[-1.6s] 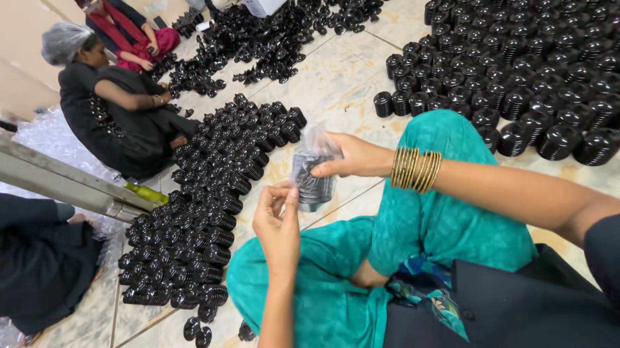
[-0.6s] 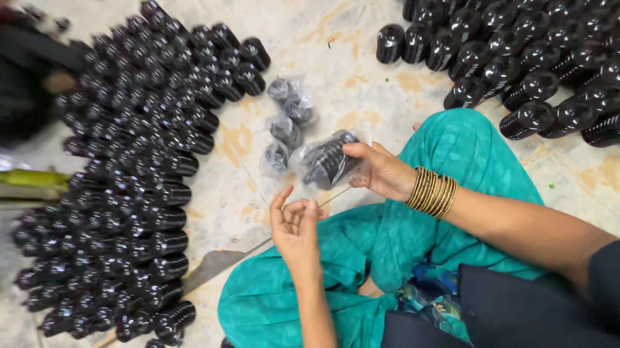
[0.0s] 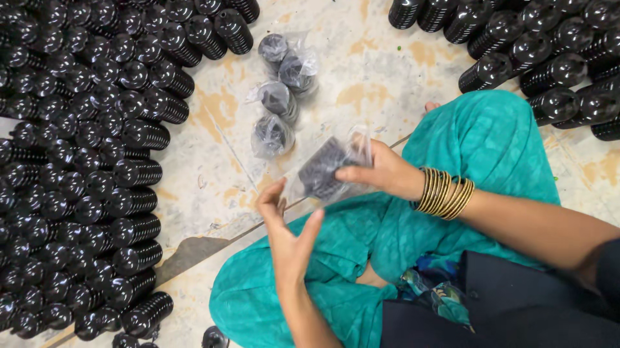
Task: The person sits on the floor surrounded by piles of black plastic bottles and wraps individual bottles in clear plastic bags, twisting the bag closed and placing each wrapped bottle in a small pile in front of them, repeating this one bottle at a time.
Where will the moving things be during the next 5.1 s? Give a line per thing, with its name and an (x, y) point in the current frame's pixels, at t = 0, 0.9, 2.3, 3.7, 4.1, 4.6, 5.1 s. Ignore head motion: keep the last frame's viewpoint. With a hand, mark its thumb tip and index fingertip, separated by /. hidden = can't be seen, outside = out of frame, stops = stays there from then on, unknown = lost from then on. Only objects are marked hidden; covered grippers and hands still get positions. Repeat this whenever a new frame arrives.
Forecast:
stack of black plastic pieces in a clear bag: (326, 170) (336, 211) (334, 195) (359, 241) (347, 229) (350, 237) (342, 225)
left hand: (321, 207)/(280, 182) (312, 202)/(314, 206) (315, 218)/(311, 214) (339, 222)/(341, 219) (331, 223)/(326, 221) (332, 228)/(328, 228) (324, 215)/(327, 214)
right hand: (342, 178)/(334, 160) (357, 234)/(343, 207) (358, 199)/(357, 200) (344, 218)/(342, 211) (347, 230)/(331, 207) (344, 228)/(336, 220) (346, 225)/(346, 211)

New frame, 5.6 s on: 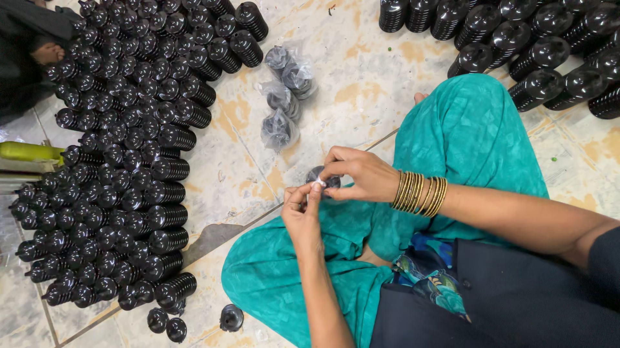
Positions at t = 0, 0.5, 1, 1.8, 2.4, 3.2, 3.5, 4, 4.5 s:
stack of black plastic pieces in a clear bag: (323, 181) (334, 190) (324, 190) (329, 202) (336, 204) (339, 202) (334, 203) (334, 204) (334, 191)
left hand: (320, 186)/(320, 184) (324, 189)/(321, 187) (309, 189)/(309, 190) (310, 191)/(312, 191) (329, 198)/(313, 182) (331, 192)/(327, 196) (323, 193)/(319, 202) (324, 194)/(318, 203) (334, 196)/(331, 197)
right hand: (330, 193)/(328, 181) (334, 188)/(322, 178) (335, 177)/(331, 178) (331, 184)/(332, 190) (336, 189)/(325, 179) (335, 184)/(331, 179) (334, 194)/(327, 186) (336, 199)/(321, 189) (339, 194)/(334, 186)

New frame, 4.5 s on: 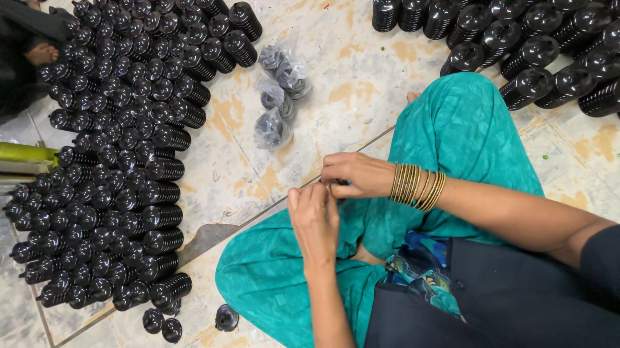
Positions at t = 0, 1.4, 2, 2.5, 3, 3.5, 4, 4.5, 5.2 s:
stack of black plastic pieces in a clear bag: (328, 189) (313, 195) (323, 199) (324, 202) (320, 202) (331, 193) (336, 194) (326, 186) (317, 196)
left hand: (328, 194)/(325, 196) (312, 198)/(308, 198) (311, 198)/(308, 200) (322, 200)/(312, 188) (292, 191)/(297, 189) (298, 163)/(308, 168) (320, 209)/(319, 210) (313, 208)/(308, 196) (299, 186)/(301, 186)
right hand: (333, 192)/(329, 185) (341, 200)/(334, 195) (330, 191)/(327, 187) (329, 195)/(325, 187) (327, 189)/(319, 180) (339, 201)/(326, 168) (338, 198)/(337, 178) (331, 188)/(322, 174) (331, 197)/(326, 189)

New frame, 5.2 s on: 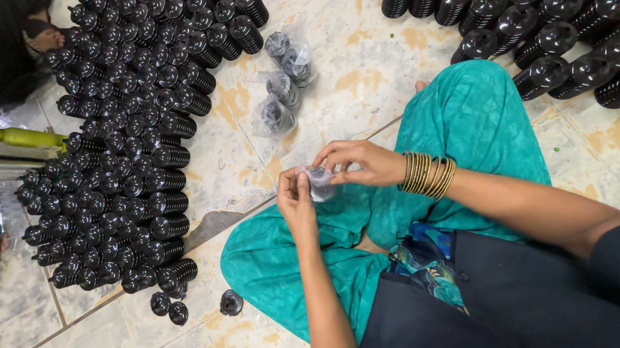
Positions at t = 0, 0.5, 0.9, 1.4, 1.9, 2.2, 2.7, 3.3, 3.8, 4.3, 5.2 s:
stack of black plastic pieces in a clear bag: (320, 184) (324, 190) (327, 187) (340, 177) (344, 179) (364, 197) (345, 162) (330, 172) (342, 182) (354, 186) (326, 182)
left hand: (302, 174)/(305, 173) (297, 169)/(302, 176) (298, 167)/(304, 174) (317, 164)/(316, 161) (313, 164)/(318, 174) (329, 178)/(331, 181) (316, 167)/(315, 172) (307, 162)/(316, 173) (322, 169)/(330, 176) (333, 173)/(343, 178) (324, 185)/(321, 186)
right hand: (334, 184)/(329, 177) (340, 179)/(337, 172) (338, 173)/(337, 169) (341, 160)/(339, 153) (352, 161)/(348, 153) (383, 164)/(387, 167) (354, 151)/(354, 155) (350, 180)/(350, 183) (337, 186)/(334, 181) (336, 167)/(338, 166) (334, 190)/(330, 179)

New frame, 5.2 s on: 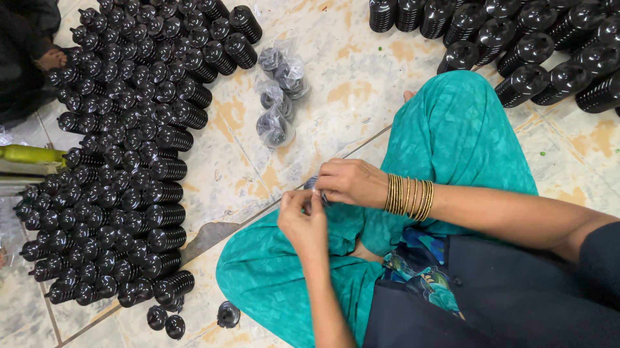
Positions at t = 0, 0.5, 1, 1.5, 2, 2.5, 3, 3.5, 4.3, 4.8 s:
stack of black plastic pieces in a clear bag: (318, 190) (317, 191) (314, 194) (313, 191) (319, 194) (328, 195) (329, 199) (334, 205) (332, 191) (337, 189)
left hand: (316, 193)/(313, 194) (316, 189)/(316, 191) (315, 189)/(314, 193) (308, 192)/(307, 192) (312, 198)/(318, 198) (329, 197)/(328, 194) (329, 201)/(326, 199) (326, 211)/(327, 214) (328, 200)/(325, 191) (340, 199)/(337, 196)
right hand: (326, 198)/(322, 187) (329, 191)/(328, 181) (327, 198)/(326, 189) (331, 194)/(337, 186) (336, 217)/(332, 208) (333, 194)/(333, 190) (334, 197)/(329, 192) (344, 209)/(340, 201) (344, 190)/(331, 182) (346, 187)/(344, 183)

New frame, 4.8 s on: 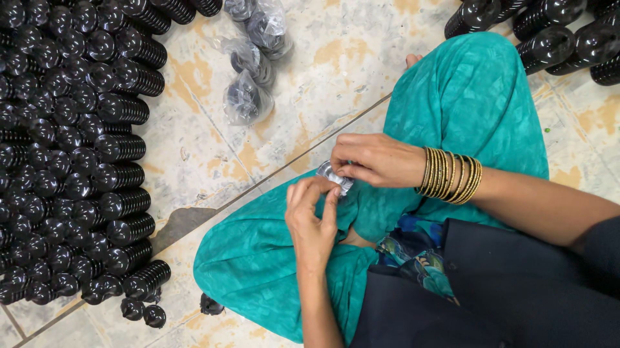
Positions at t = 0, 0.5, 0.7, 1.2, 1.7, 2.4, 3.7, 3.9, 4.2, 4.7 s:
stack of black plastic pieces in a clear bag: (334, 179) (335, 190) (332, 192) (328, 184) (332, 187) (328, 185) (330, 181) stops
left hand: (338, 191)/(334, 188) (334, 198)/(328, 186) (333, 192)/(327, 187) (328, 189)/(325, 186) (322, 188)/(322, 189) (313, 196)/(312, 196) (312, 193)/(313, 183) (314, 190)/(317, 183) (324, 200)/(327, 185) (329, 189)/(325, 191)
right hand: (344, 175)/(342, 170) (344, 184)/(339, 177) (340, 192)/(341, 183) (341, 207)/(341, 197) (344, 197)/(345, 188) (348, 178)/(348, 169) (346, 181)/(345, 174) (345, 181)/(340, 177) (342, 179)/(329, 171) (341, 174)/(338, 169)

